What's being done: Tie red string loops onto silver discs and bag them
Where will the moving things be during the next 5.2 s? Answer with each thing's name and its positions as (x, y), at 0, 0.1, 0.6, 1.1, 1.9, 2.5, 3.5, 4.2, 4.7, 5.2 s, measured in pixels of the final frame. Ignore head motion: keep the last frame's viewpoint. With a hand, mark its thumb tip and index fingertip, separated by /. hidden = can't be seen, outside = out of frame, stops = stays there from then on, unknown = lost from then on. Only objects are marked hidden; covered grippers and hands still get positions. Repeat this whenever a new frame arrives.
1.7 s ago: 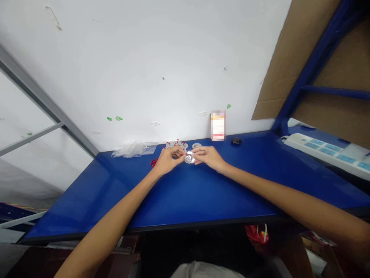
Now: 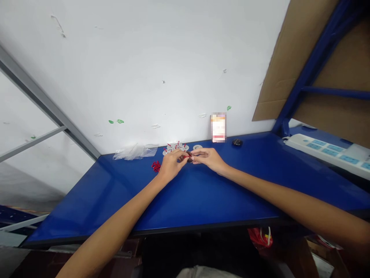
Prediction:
silver disc: (190, 157) (190, 157) (191, 157) (190, 156) (177, 154) (178, 158) stops
silver disc: (198, 148) (198, 148) (198, 148) (198, 148) (198, 148) (198, 148) (198, 142) (193, 152) (190, 163) (190, 160)
red string loop: (189, 155) (189, 155) (191, 157) (190, 154) (174, 150) (177, 158) (177, 158) (177, 158) hidden hidden
red string loop: hidden hidden hidden hidden hidden hidden (159, 164) (168, 154) (186, 157) (189, 158)
left hand: (188, 158)/(190, 158) (188, 158)/(189, 158) (192, 158)/(190, 158) (189, 156)/(189, 152) (175, 153)/(176, 154) (169, 148)/(171, 150) (159, 164)/(162, 166) (169, 156)/(171, 154) (188, 158)/(187, 157) (188, 159)/(190, 157)
right hand: (191, 159)/(189, 154) (192, 157)/(189, 154) (192, 160)/(191, 155) (194, 157)/(191, 152) (197, 159)/(192, 157) (203, 152)/(198, 149) (203, 144)/(200, 144) (195, 153)/(195, 152) (190, 161)/(193, 156) (189, 161)/(191, 156)

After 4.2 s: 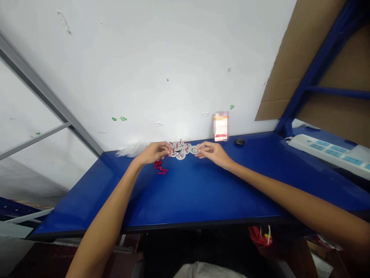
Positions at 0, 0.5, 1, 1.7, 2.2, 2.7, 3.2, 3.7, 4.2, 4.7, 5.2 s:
silver disc: (195, 150) (192, 160) (193, 158) (192, 158) (192, 158) (192, 157) (192, 156) (193, 156) (188, 156) (170, 149) (173, 150)
red string loop: (171, 151) (189, 155) (191, 156) (190, 156) (191, 157) (191, 156) (192, 154) (192, 153) (188, 153) (168, 145) (171, 146)
left hand: (171, 154)/(173, 152) (191, 156)/(189, 155) (191, 157)/(192, 155) (189, 159)/(190, 158) (190, 159)/(191, 159) (192, 158)/(191, 157) (193, 156)/(192, 157) (191, 154)/(192, 152) (187, 154)/(187, 155) (166, 146)/(165, 148) (170, 150)/(171, 148)
right hand: (197, 151)/(197, 151) (192, 159)/(195, 154) (192, 159)/(194, 154) (192, 159)/(192, 154) (193, 160)/(191, 155) (193, 159)/(192, 155) (194, 158)/(192, 154) (198, 153)/(194, 155) (198, 155)/(191, 152) (204, 152)/(200, 148) (204, 149)/(200, 150)

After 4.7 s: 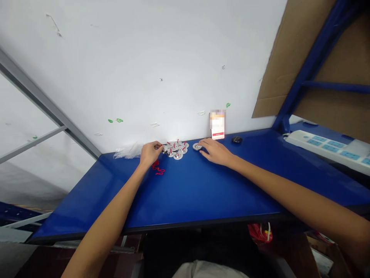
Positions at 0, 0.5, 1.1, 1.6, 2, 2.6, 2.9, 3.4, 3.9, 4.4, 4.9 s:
silver disc: (197, 146) (197, 146) (197, 146) (195, 146) (195, 146) (189, 150) (186, 153) (188, 154) (193, 153) (194, 148) (192, 151)
red string loop: (165, 145) (168, 146) (165, 147) (169, 146) (172, 150) hidden hidden hidden (169, 154) (169, 154) hidden
red string loop: hidden hidden hidden hidden hidden hidden hidden hidden hidden (159, 160) (173, 151)
left hand: (163, 146)/(163, 148) (168, 150)/(169, 148) (163, 150)/(163, 151) (169, 149)/(169, 150) (172, 152)/(172, 153) (184, 150)/(184, 151) (186, 153)/(185, 150) (189, 154)/(186, 153) (156, 155)/(154, 156) (160, 161)/(156, 161) (176, 152)/(177, 148)
right hand: (201, 151)/(197, 147) (201, 149)/(198, 149) (203, 146)/(199, 146) (201, 145)/(197, 145) (201, 145)/(196, 146) (197, 151)/(191, 150) (195, 156)/(186, 154) (191, 155)/(193, 159) (196, 153)/(198, 161) (194, 149)/(191, 150) (191, 151)/(189, 151)

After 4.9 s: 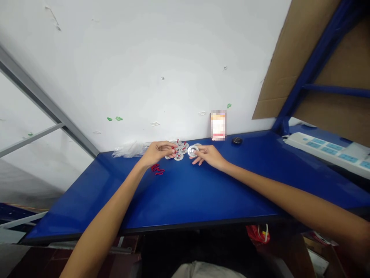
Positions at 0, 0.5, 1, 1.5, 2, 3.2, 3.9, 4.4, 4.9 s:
silver disc: (193, 151) (190, 154) (190, 155) (190, 154) (190, 154) (188, 155) (194, 158) (175, 152) (170, 154)
red string loop: (174, 151) (186, 154) (186, 153) (188, 154) (189, 153) (190, 154) (192, 153) (176, 144) (171, 146)
left hand: (177, 152)/(177, 148) (189, 156)/(185, 153) (186, 153)/(188, 153) (188, 155)/(190, 153) (188, 154)/(189, 154) (191, 156)/(189, 156) (193, 158)/(193, 154) (177, 146)/(178, 147) (169, 143)/(171, 145)
right hand: (191, 151)/(189, 151) (188, 160)/(183, 154) (188, 158)/(184, 151) (189, 160)/(184, 149) (192, 160)/(183, 149) (192, 157)/(189, 153) (195, 155)/(193, 155) (197, 152)/(195, 150) (201, 150)/(197, 147)

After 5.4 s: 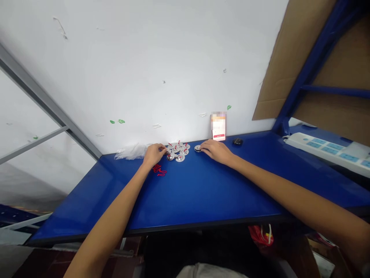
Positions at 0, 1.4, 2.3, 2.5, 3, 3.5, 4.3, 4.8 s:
silver disc: (198, 148) (190, 155) stops
red string loop: hidden hidden (162, 153) (185, 153) (189, 155) (189, 155) (191, 154) (194, 154)
left hand: (166, 149)/(166, 150) (188, 151)/(186, 150) (162, 155)/(161, 155) (184, 156)/(185, 151) (188, 156)/(191, 156) (187, 156)/(189, 155) (192, 155)/(189, 154) (187, 151)/(188, 150)
right hand: (202, 150)/(199, 151) (191, 155)/(192, 160) (191, 155)/(191, 156) (190, 156)/(188, 156) (190, 156)/(187, 154) (191, 159)/(186, 152) (194, 155)/(189, 153) (196, 155)/(195, 155)

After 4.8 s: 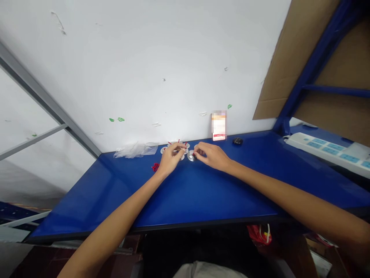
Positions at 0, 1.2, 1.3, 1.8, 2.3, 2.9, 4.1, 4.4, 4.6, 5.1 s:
silver disc: (191, 155) (177, 152) (178, 152) (181, 155) (182, 156) (182, 156) hidden hidden hidden hidden
silver disc: (198, 147) (198, 147) (198, 147) (198, 147) (198, 141) (195, 149) (191, 150) (190, 150) (191, 152) (190, 153)
red string loop: (194, 153) (177, 147) (177, 148) (179, 153) hidden hidden hidden hidden hidden hidden
red string loop: hidden hidden hidden hidden (158, 162) (158, 162) (188, 152) stops
left hand: (186, 150)/(187, 149) (179, 149)/(179, 150) (179, 149)/(179, 151) (180, 153)/(180, 155) (160, 161)/(160, 161) (155, 164)/(157, 164) (188, 154)/(190, 155) (187, 154)/(188, 153) (187, 154)/(188, 153) (191, 154)/(189, 154)
right hand: (196, 153)/(194, 154) (201, 152)/(196, 151) (201, 152)/(197, 151) (201, 149)/(198, 150) (202, 143)/(199, 142) (195, 148)/(194, 148) (191, 153)/(192, 148) (191, 153)/(191, 148) (191, 153)/(189, 150) (192, 155)/(190, 152)

